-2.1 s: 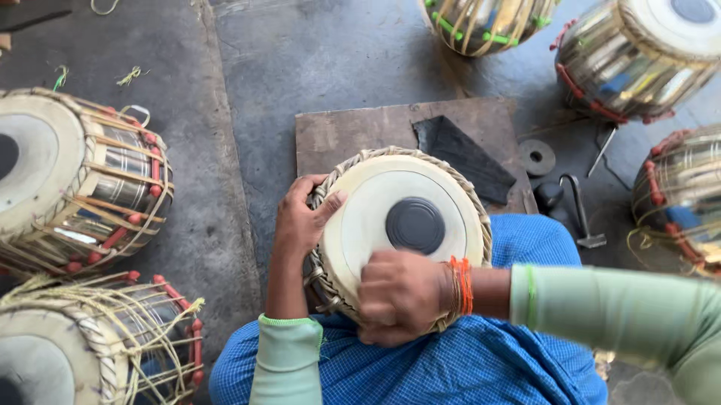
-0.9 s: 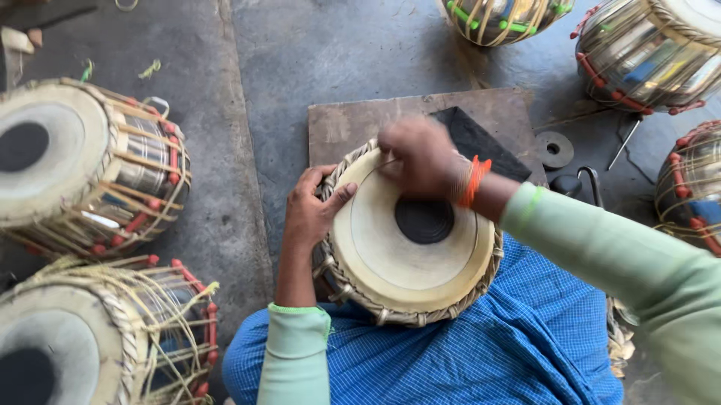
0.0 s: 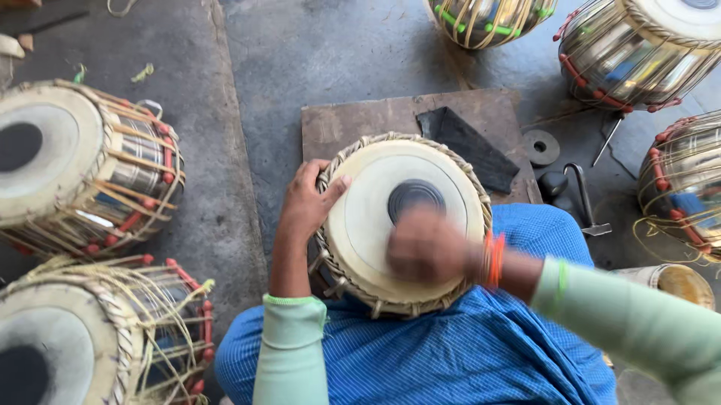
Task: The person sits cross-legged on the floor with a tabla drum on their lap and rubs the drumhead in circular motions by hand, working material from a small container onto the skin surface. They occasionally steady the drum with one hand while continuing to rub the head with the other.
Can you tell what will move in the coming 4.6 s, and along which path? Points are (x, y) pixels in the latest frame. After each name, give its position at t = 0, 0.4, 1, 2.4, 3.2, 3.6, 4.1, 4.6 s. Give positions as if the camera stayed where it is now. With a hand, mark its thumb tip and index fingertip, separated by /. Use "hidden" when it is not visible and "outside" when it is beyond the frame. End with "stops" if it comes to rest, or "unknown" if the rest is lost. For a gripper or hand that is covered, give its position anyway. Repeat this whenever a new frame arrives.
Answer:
left hand: (351, 176)/(330, 165) (371, 181)/(328, 149) (373, 189)/(354, 152) (367, 186)/(349, 150) (368, 184)/(350, 150) (368, 179)/(346, 152) (399, 263)/(391, 219) (365, 172)/(346, 135)
right hand: (400, 240)/(408, 232) (404, 198)/(410, 191) (417, 234)/(420, 224) (397, 219)/(399, 204) (383, 231)/(381, 215) (386, 188)/(382, 175) (400, 168)/(411, 160) (381, 246)/(380, 233)

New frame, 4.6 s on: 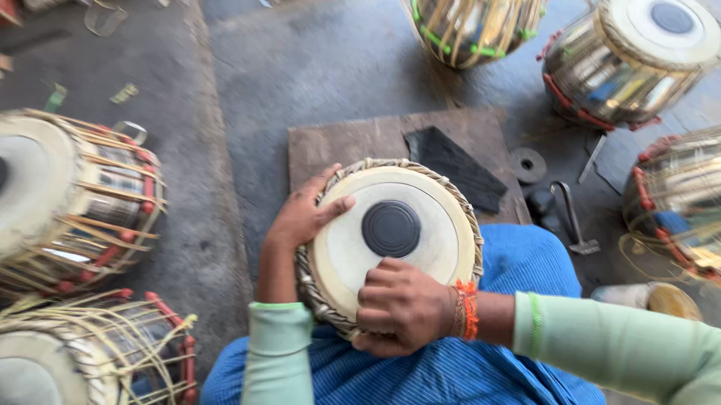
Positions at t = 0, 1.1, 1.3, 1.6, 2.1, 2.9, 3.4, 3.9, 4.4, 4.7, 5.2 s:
left hand: (353, 200)/(334, 161) (358, 205)/(339, 175) (357, 204)/(338, 174) (355, 203)/(334, 174) stops
right hand: (371, 278)/(369, 264) (382, 258)/(393, 241) (390, 231)/(403, 216) (386, 224)/(393, 211) (363, 260)/(365, 246) (368, 229)/(372, 217) (372, 215)/(376, 199) (364, 210)/(368, 192) (365, 205)/(371, 196) (357, 244)/(359, 230) (357, 203)/(364, 188)

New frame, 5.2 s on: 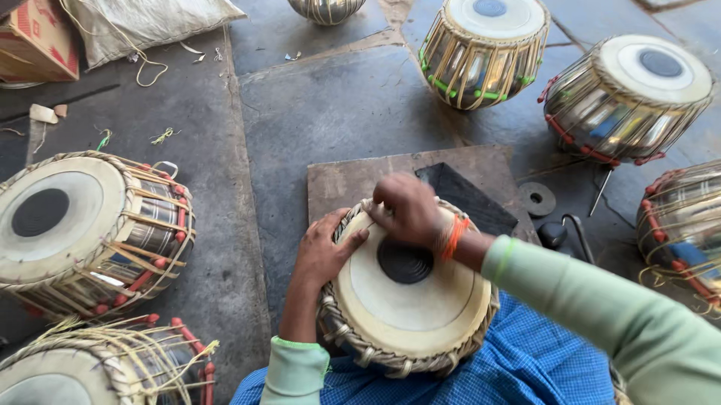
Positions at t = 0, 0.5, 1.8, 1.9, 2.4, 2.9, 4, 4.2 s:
left hand: (366, 233)/(347, 209) (365, 233)/(348, 211) (355, 225)/(347, 213) (353, 225)/(347, 213) (353, 225)/(348, 213) (350, 228)/(346, 215) (364, 231)/(340, 204) (370, 237)/(355, 202)
right hand: (373, 235)/(379, 221) (365, 281)/(369, 269) (370, 260)/(373, 249) (370, 285)/(372, 274) (371, 254)/(372, 245) (370, 266)/(365, 257) (381, 294)/(390, 288) (373, 255)/(386, 249)

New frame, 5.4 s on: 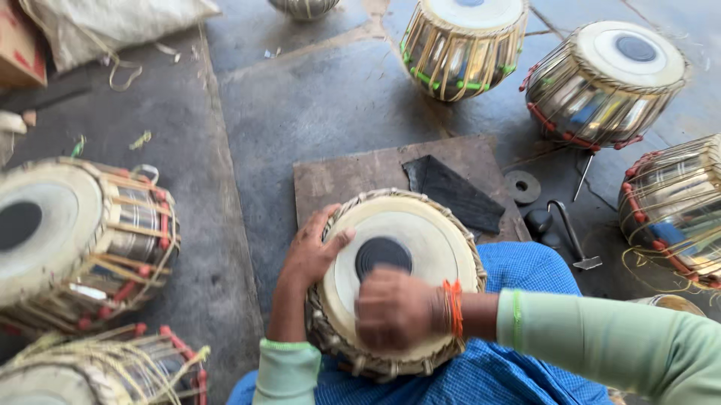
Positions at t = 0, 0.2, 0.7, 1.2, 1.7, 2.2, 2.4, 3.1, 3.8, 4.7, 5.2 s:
left hand: (353, 231)/(337, 205) (351, 230)/(335, 204) (349, 228)/(336, 206) (343, 224)/(335, 206) (344, 224)/(334, 208) (344, 224)/(336, 206) (343, 227)/(336, 209) (338, 224)/(334, 210) (332, 220)/(334, 212) stops
right hand: (371, 300)/(378, 292) (362, 271)/(371, 264) (365, 305)/(370, 295) (354, 259)/(364, 256) (361, 307)/(374, 294) (360, 275)/(375, 265) (366, 292)/(381, 282) (355, 291)/(368, 284) (359, 284)/(353, 274) (335, 286)/(340, 277) (340, 270)/(334, 259)

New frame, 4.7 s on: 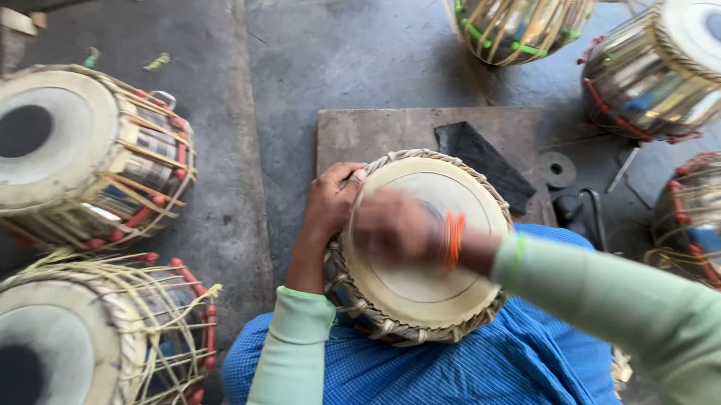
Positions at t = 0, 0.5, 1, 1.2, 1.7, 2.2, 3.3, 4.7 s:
right hand: (361, 244)/(368, 236) (366, 228)/(361, 215) (377, 254)/(375, 246) (360, 229)/(372, 218) (370, 247)/(366, 237) (372, 229)/(373, 221) (370, 220)/(373, 212) (363, 222)/(367, 215)

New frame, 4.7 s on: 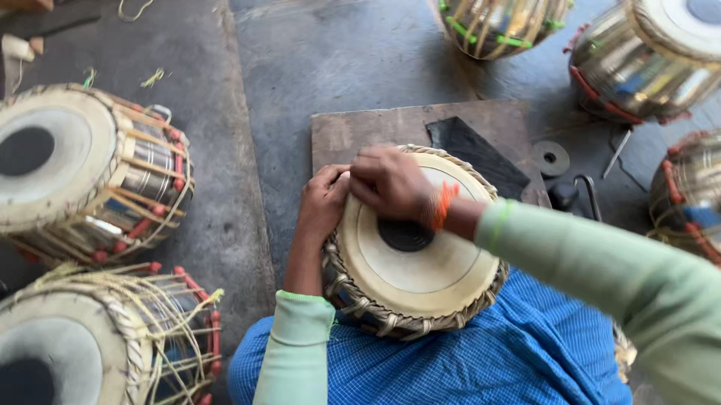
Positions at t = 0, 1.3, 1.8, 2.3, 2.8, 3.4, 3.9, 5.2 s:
right hand: (359, 222)/(363, 215) (371, 242)/(381, 235) (382, 216)/(390, 209) (387, 244)/(404, 240) (392, 220)/(412, 221) (386, 237)/(395, 234) (388, 206)/(399, 201) (391, 220)/(395, 214)

